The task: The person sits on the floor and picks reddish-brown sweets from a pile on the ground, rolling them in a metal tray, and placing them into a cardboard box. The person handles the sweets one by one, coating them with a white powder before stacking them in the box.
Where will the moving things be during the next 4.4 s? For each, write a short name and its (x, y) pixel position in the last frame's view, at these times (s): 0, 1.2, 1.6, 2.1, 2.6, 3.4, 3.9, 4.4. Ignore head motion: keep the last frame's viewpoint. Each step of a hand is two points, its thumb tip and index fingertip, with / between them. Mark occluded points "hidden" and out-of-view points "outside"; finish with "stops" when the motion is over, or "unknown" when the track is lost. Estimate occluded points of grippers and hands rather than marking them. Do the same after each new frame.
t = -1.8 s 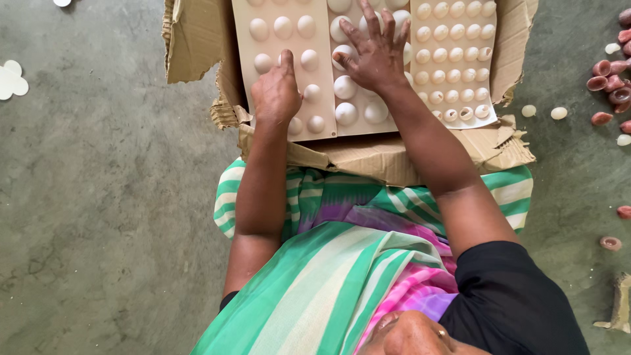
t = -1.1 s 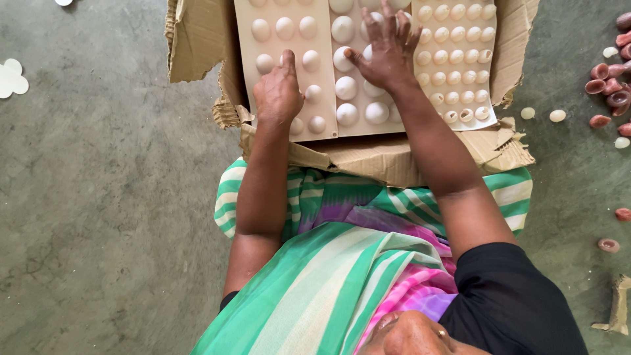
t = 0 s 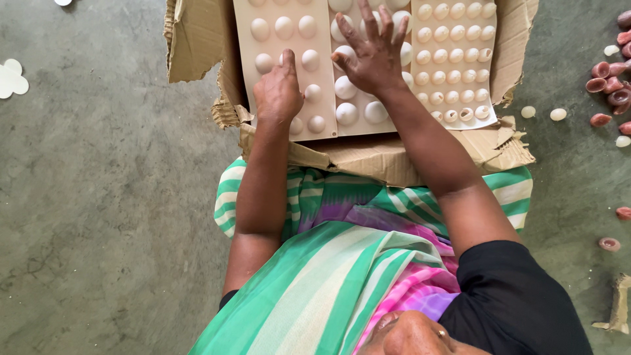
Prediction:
left hand: (299, 94)/(287, 56) (300, 96)/(286, 59) (304, 95)/(288, 56) (304, 96)/(288, 55) (305, 97)/(287, 56) (315, 104)/(286, 53) (316, 107)/(286, 55) (321, 112)/(289, 57)
right hand: (331, 55)/(339, 19) (394, 37)/(378, 18) (374, 51)/(378, 48) (408, 33)/(406, 17) (352, 100)/(360, 32) (343, 107)/(349, 39) (342, 105)/(347, 37) (345, 110)/(351, 41)

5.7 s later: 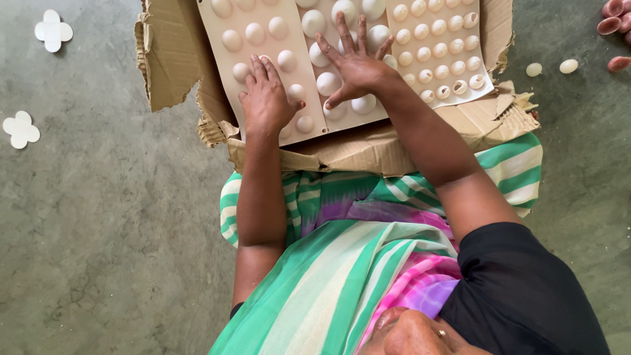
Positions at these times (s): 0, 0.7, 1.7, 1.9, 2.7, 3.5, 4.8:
left hand: (304, 108)/(261, 59) (303, 106)/(260, 58) (303, 105)/(260, 58) (304, 105)/(261, 58) (303, 106)/(261, 59) (306, 106)/(265, 59) (435, 90)/(445, 72)
right hand: (330, 113)/(319, 35) (325, 89)/(317, 42) (317, 65)/(319, 51) (320, 54)/(324, 21) (308, 56)/(309, 16) (338, 27)/outside (455, 175)/(450, 160)

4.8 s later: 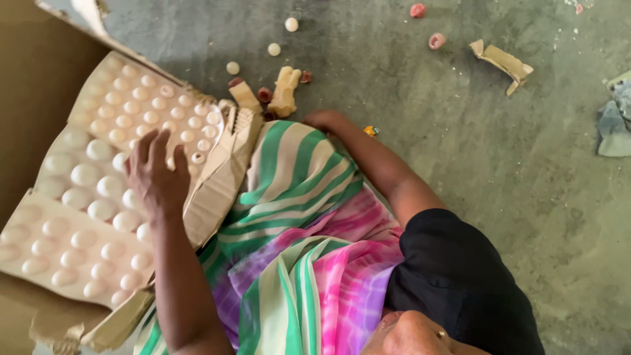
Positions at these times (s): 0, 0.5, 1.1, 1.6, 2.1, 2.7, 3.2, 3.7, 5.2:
large bumpy reddish-brown sweet: hidden (333, 121) (318, 124) (318, 124) (318, 124) hidden hidden hidden hidden
pile of small reddish-brown sweets: outside outside outside outside outside outside outside outside (335, 3)
left hand: (180, 150)/(167, 136) (236, 102)/(227, 83) (242, 109)/(235, 102) (249, 95)/(240, 91) (255, 89)/(249, 90) (254, 92)/(249, 92) (262, 93)/(257, 90) (265, 90)/(260, 84) (266, 92)/(260, 90)
right hand: (311, 141)/(299, 135) (333, 133)/(338, 114) (359, 9)/(352, 14) outside outside outside unknown

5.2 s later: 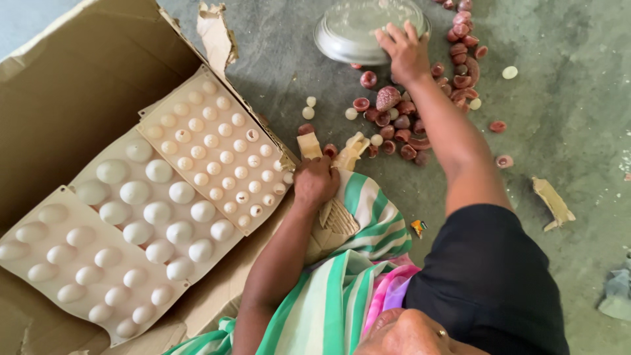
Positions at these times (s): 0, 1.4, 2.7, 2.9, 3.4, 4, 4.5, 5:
round metal tray: (371, 28) (455, 28) (412, 129) (356, 131) (158, 219) stops
large bumpy reddish-brown sweet: (388, 98) (388, 98) (388, 98) (388, 98) (388, 98) (388, 98) (367, 120) (197, 184)
pile of small reddish-brown sweets: (419, 106) (399, 118) (397, 146) stops
left hand: (334, 168)/(329, 163) (327, 163)/(320, 161) (243, 302)/(236, 278) (240, 300)/(232, 276) (243, 303)/(229, 281) (264, 284)/(244, 270) (230, 237)/(229, 236) (213, 256)/(163, 259)
right hand: (400, 47)/(378, 33) (451, 60)/(453, 33) (461, 148)/(461, 137) (404, 145)/(417, 125) (244, 215)/(242, 191) (367, 167)/(373, 149) (355, 149)/(362, 135) (189, 260)/(171, 236)

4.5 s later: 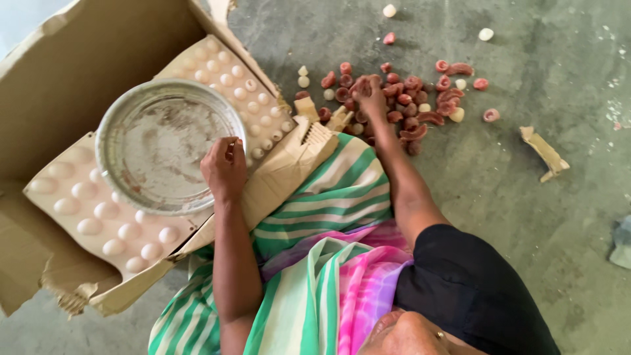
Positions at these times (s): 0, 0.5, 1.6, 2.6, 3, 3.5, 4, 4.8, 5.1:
large bumpy reddish-brown sweet: (362, 89) (203, 129) (194, 136) (178, 131) (177, 128) (179, 129) (185, 130) (172, 134) (172, 140)
left hand: (236, 141)/(235, 140) (222, 153)/(180, 136) (181, 166)/(150, 145) (164, 155)/(127, 141) (167, 154)/(129, 143) (169, 156)/(128, 141) (175, 157)/(133, 139) (190, 148)/(150, 124) (188, 152)/(153, 130)
right hand: (349, 89)/(355, 75) (201, 149)/(186, 126) (195, 160)/(168, 126) (190, 154)/(174, 133) (190, 153)/(175, 134) (190, 151)/(174, 133) (202, 134)/(189, 117) (358, 143)/(359, 127) (354, 133)/(356, 115)

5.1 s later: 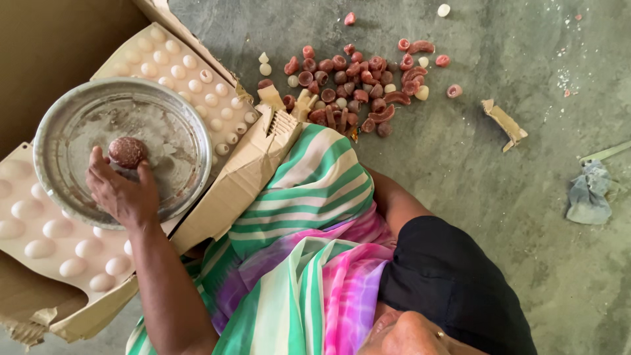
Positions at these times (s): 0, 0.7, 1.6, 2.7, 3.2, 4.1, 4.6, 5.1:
large bumpy reddish-brown sweet: hidden (327, 94) hidden (319, 112) stops
left hand: (142, 169)/(96, 150) (141, 170)/(103, 151) (149, 166)/(104, 149) (137, 172)/(92, 156) (132, 173)/(93, 159) (129, 179)/(92, 155) stops
right hand: (323, 129)/(323, 111) (318, 115)/(320, 97) (330, 90)/(321, 67) (218, 313)/(186, 268) (260, 253)/(226, 230) (302, 85)/(310, 72) (329, 82)/(320, 61) (348, 77)/(352, 67)

